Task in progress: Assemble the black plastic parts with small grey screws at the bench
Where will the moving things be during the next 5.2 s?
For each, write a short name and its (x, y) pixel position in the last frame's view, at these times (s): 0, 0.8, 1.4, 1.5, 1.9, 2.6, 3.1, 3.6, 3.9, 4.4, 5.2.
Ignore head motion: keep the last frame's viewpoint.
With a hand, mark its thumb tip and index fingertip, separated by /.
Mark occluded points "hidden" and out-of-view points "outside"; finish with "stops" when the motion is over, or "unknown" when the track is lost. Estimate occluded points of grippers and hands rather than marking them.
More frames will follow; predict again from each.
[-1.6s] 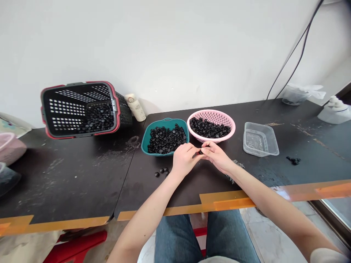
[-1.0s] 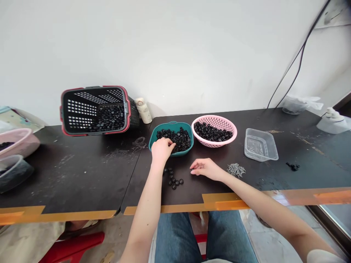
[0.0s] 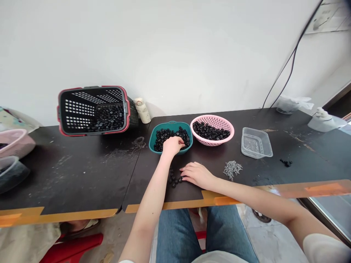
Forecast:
round black plastic part: (180, 142) (212, 161) (206, 152) (207, 152) (207, 154) (207, 155) hidden hidden hidden (200, 146) (197, 151)
small grey screw: hidden (226, 165) (209, 150) (209, 152) (209, 153) (209, 154) hidden hidden hidden (203, 146) (201, 149)
black plastic wheel: hidden hidden hidden hidden hidden hidden hidden (212, 135) (213, 136) (207, 143) (204, 147)
left hand: (184, 146)/(184, 145) (214, 165)/(214, 162) (212, 156)/(205, 155) (212, 156)/(205, 155) (212, 158)/(205, 155) (213, 157)/(207, 158) (210, 151)/(208, 153) (207, 150)/(208, 146) (206, 149)/(205, 147) stops
right hand: (183, 180)/(180, 177) (226, 170)/(226, 171) (210, 150)/(211, 150) (211, 152)/(211, 151) (211, 154)/(211, 155) (211, 155)/(211, 155) (216, 136)/(213, 135) (211, 136)/(211, 136) (214, 131)/(212, 130) (209, 141)/(205, 140) (207, 147)/(208, 144)

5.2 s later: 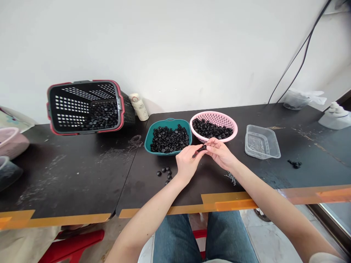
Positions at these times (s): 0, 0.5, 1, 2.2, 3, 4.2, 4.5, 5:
black plastic wheel: (204, 148) (203, 147) (203, 147) (202, 148) (201, 154) (204, 151) stops
left hand: (205, 152)/(203, 146) (205, 151)/(202, 146) (205, 151)/(202, 146) (205, 152)/(202, 145) (211, 156)/(201, 154) (207, 154)/(205, 147) (206, 153)/(205, 147) (206, 153)/(207, 145)
right hand: (207, 148)/(209, 144) (207, 146)/(207, 144) (207, 146)/(206, 146) (205, 147)/(204, 145) (205, 153)/(200, 154) (208, 150)/(208, 149) (207, 149)/(207, 148) (208, 147)/(211, 151)

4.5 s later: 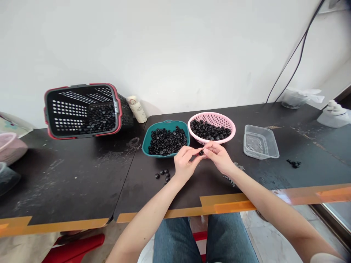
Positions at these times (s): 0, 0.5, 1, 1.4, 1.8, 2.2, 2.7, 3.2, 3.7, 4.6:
round black plastic part: (199, 153) (199, 152) (200, 151) (199, 150) (199, 151) (199, 150) (200, 151) (200, 152) (200, 151) (186, 172)
black plastic wheel: (201, 153) (202, 151) (202, 150) (200, 149) (201, 151) (200, 150) (201, 151) (201, 152) (202, 151) (187, 172)
left hand: (204, 155)/(202, 149) (203, 155)/(204, 147) (202, 154)/(205, 146) (200, 153)/(203, 146) (200, 154)/(203, 148) (199, 153)/(202, 147) (201, 153)/(203, 148) (201, 154)/(203, 149) (203, 154)/(203, 149) (171, 148)/(169, 152)
right hand: (204, 151)/(204, 150) (206, 149)/(209, 152) (205, 150)/(205, 148) (203, 150)/(202, 148) (203, 151)/(197, 152) (202, 150)/(196, 150) (202, 151)/(199, 153) (202, 152)/(198, 153) (203, 149)/(199, 153) (187, 176)/(185, 172)

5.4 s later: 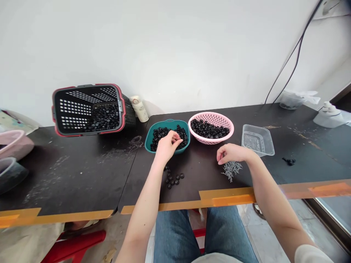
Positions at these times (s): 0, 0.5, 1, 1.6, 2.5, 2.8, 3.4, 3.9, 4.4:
round black plastic part: (174, 140) (203, 153) (201, 153) (201, 153) (201, 154) (200, 155) (204, 154) stops
small grey screw: hidden hidden hidden hidden (229, 161) (229, 160) (228, 156) (206, 146) (205, 151)
left hand: (181, 140)/(180, 137) (208, 157)/(204, 154) (206, 156)/(204, 153) (206, 157)/(203, 155) (207, 157)/(203, 155) (206, 157)/(203, 156) (209, 159)/(207, 156) (207, 155)/(203, 150) (208, 157)/(205, 152)
right hand: (219, 164)/(219, 162) (224, 175)/(222, 172) (226, 167)/(225, 169) (230, 164)/(229, 165) (230, 159)/(230, 161) (230, 159)/(231, 161) (230, 155)/(229, 157) (208, 147)/(206, 145) (207, 153)/(206, 151)

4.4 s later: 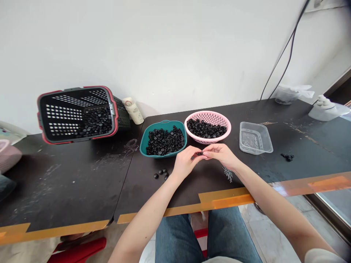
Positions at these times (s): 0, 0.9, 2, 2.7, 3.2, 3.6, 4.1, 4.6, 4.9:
round black plastic part: (200, 153) (203, 157) hidden (197, 147) (197, 148) (197, 149) (196, 150) (195, 147) (195, 145)
small grey screw: (202, 152) (206, 156) hidden hidden hidden hidden hidden hidden (198, 146)
black plastic wheel: hidden hidden (218, 134) (202, 144) (201, 147) (199, 147) (198, 148) (199, 147) (202, 147)
left hand: (206, 158)/(203, 153) (209, 162)/(206, 159) (197, 148)/(201, 148) (197, 146)/(203, 152) (197, 145)/(203, 152) (197, 145)/(203, 152) (195, 145)/(201, 152) (194, 145)/(200, 154) (198, 150)/(198, 139)
right hand: (204, 154)/(203, 152) (207, 159)/(211, 153) (218, 136)/(219, 136) (205, 141)/(202, 144) (203, 144)/(204, 150) (201, 145)/(202, 151) (199, 148)/(199, 149) (199, 152)/(199, 146) (204, 149)/(199, 145)

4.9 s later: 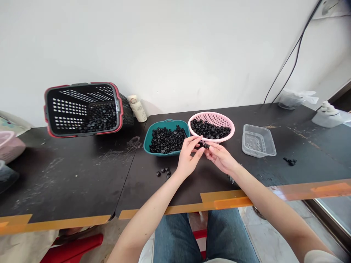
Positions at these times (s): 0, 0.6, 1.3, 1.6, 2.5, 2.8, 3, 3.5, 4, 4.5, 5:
round black plastic part: (200, 145) (203, 149) (203, 151) (204, 151) (204, 151) (204, 152) (205, 153) (205, 153) (203, 151) (192, 167) hidden
black plastic wheel: (206, 146) (206, 148) (207, 150) (206, 149) (207, 151) (206, 152) (207, 153) (206, 153) (204, 150) (193, 167) hidden
left hand: (203, 150)/(203, 138) (205, 152)/(206, 146) (206, 154)/(207, 147) (205, 154)/(207, 147) (207, 156)/(208, 148) (206, 156)/(207, 150) (207, 156)/(208, 151) (207, 156)/(209, 151) (205, 154)/(206, 147) (176, 143)/(173, 148) (182, 149)/(180, 151)
right hand: (209, 148)/(204, 145) (209, 149)/(208, 146) (210, 151)/(207, 147) (210, 151)/(206, 146) (209, 151)/(209, 147) (208, 152)/(207, 150) (209, 153)/(202, 153) (208, 153)/(204, 154) (207, 150)/(201, 152) (196, 168)/(188, 166) (186, 173)/(178, 169)

